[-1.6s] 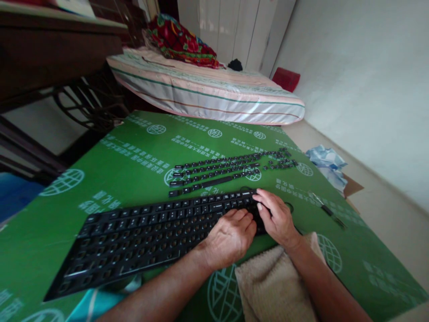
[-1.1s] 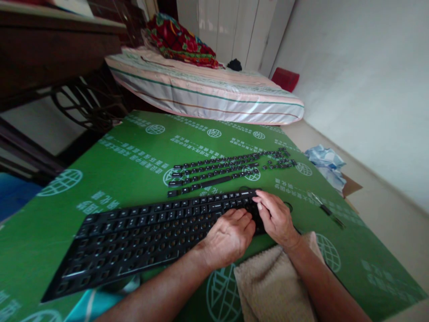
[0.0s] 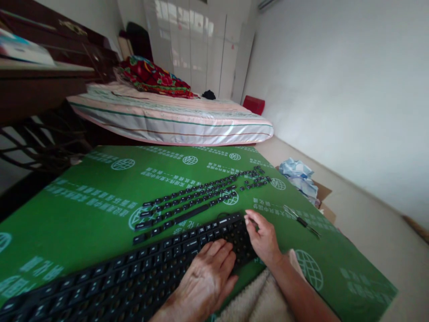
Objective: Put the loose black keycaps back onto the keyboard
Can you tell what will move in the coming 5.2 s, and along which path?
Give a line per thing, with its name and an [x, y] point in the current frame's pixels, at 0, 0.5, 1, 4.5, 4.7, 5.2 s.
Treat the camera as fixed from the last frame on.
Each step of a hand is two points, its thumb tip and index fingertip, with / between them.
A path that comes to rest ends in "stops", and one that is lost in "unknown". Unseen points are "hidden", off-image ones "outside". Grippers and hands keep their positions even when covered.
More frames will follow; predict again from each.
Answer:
small black keycap: hidden hidden hidden [236, 202] [238, 235] [229, 271]
left hand: [236, 276]/[237, 259] [236, 280]/[236, 264] [230, 283]/[231, 268] [225, 268]/[225, 264] [226, 269]/[232, 264] [236, 277]/[231, 290]
right hand: [249, 221]/[245, 212] [244, 226]/[242, 217] [242, 227]/[240, 219] [236, 207]/[232, 205] [239, 239]/[234, 237] [231, 281]/[230, 289]

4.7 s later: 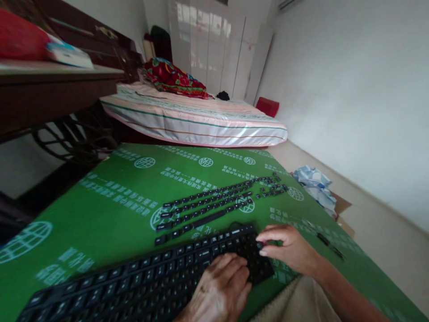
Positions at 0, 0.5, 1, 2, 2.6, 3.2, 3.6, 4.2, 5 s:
small black keycap: [259, 245] [253, 284] [253, 283] [253, 236] [253, 237] [253, 238] [252, 237] [256, 234] [255, 234]
left hand: [248, 281]/[254, 276] [262, 293]/[254, 305] [263, 295]/[256, 296] [256, 297]/[257, 296] [258, 298]/[259, 294] [257, 297]/[259, 296] [257, 297]/[259, 294] [255, 274]/[261, 246] [258, 269]/[259, 242]
right hand: [261, 249]/[255, 247] [254, 295]/[252, 303] [255, 295]/[251, 301] [255, 239]/[250, 237] [255, 240]/[251, 239] [254, 241]/[251, 241] [254, 242]/[251, 239] stops

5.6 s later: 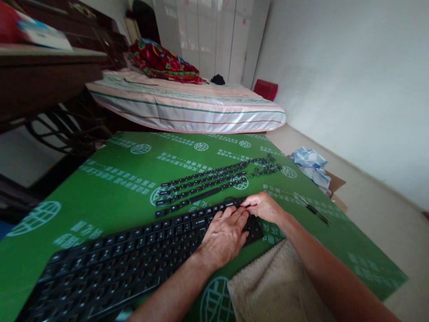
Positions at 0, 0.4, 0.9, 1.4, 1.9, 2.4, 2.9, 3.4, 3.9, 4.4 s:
left hand: [247, 233]/[248, 213] [246, 232]/[248, 215] [246, 231]/[248, 217] [250, 241]/[250, 241] [249, 241]/[248, 242] [250, 240]/[250, 239] [250, 239]/[250, 240] [248, 240]/[250, 239] [249, 246]/[250, 238] [246, 245]/[250, 237]
right hand: [246, 212]/[239, 210] [246, 209]/[242, 204] [250, 203]/[247, 203] [252, 206]/[244, 206] [251, 205]/[242, 201] [262, 197]/[254, 192] [258, 199]/[250, 193] [261, 193]/[257, 190] [259, 194]/[255, 191] [258, 194]/[254, 192]

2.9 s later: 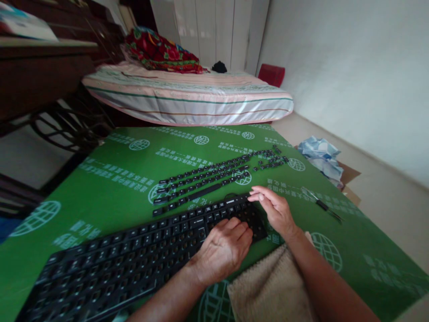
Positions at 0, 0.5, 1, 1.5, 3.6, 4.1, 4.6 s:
right hand: [260, 196]/[251, 189] [264, 189]/[259, 186] [261, 190]/[258, 187] [260, 190]/[256, 188] [270, 143]/[272, 143] [269, 144]/[270, 143] [255, 175]/[252, 176]

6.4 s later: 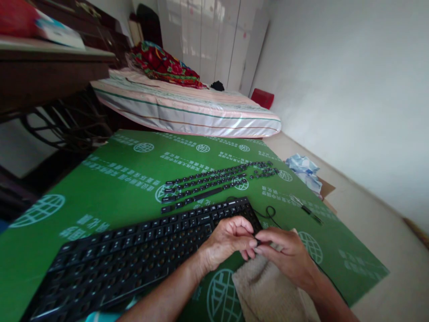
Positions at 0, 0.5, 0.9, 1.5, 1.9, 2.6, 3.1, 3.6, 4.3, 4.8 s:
small black keycap: [257, 241] [257, 232] [254, 206] [250, 205] [250, 206] [250, 206] [252, 204] [253, 203] [253, 204] hidden
left hand: [261, 244]/[254, 235] [259, 238]/[253, 226] [260, 249]/[259, 249] [257, 252]/[255, 254] [257, 253]/[255, 253] [255, 251]/[254, 253] [250, 232]/[255, 211] [254, 232]/[254, 207] stops
right hand: [257, 246]/[256, 254] [258, 236]/[256, 237] [254, 208]/[253, 206] [251, 208]/[248, 206] [250, 208]/[248, 207] [249, 210]/[248, 207] [248, 209]/[248, 207] [248, 208]/[248, 207] [250, 208]/[248, 206] [253, 202]/[251, 201]

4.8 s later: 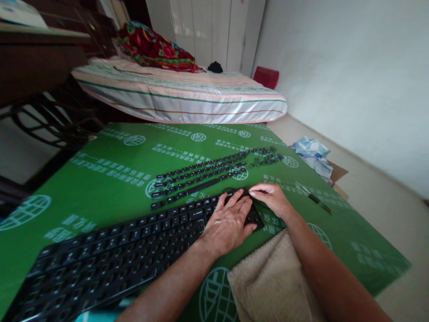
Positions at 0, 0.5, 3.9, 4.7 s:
black keyboard: [150, 248] [150, 248] [173, 239] [182, 241]
left hand: [255, 226]/[253, 201] [254, 232]/[258, 226] [60, 321]/[35, 299] outside/[31, 311]
right hand: [250, 194]/[249, 193] [255, 190]/[250, 187] [263, 224]/[260, 217] [261, 236]/[258, 230]

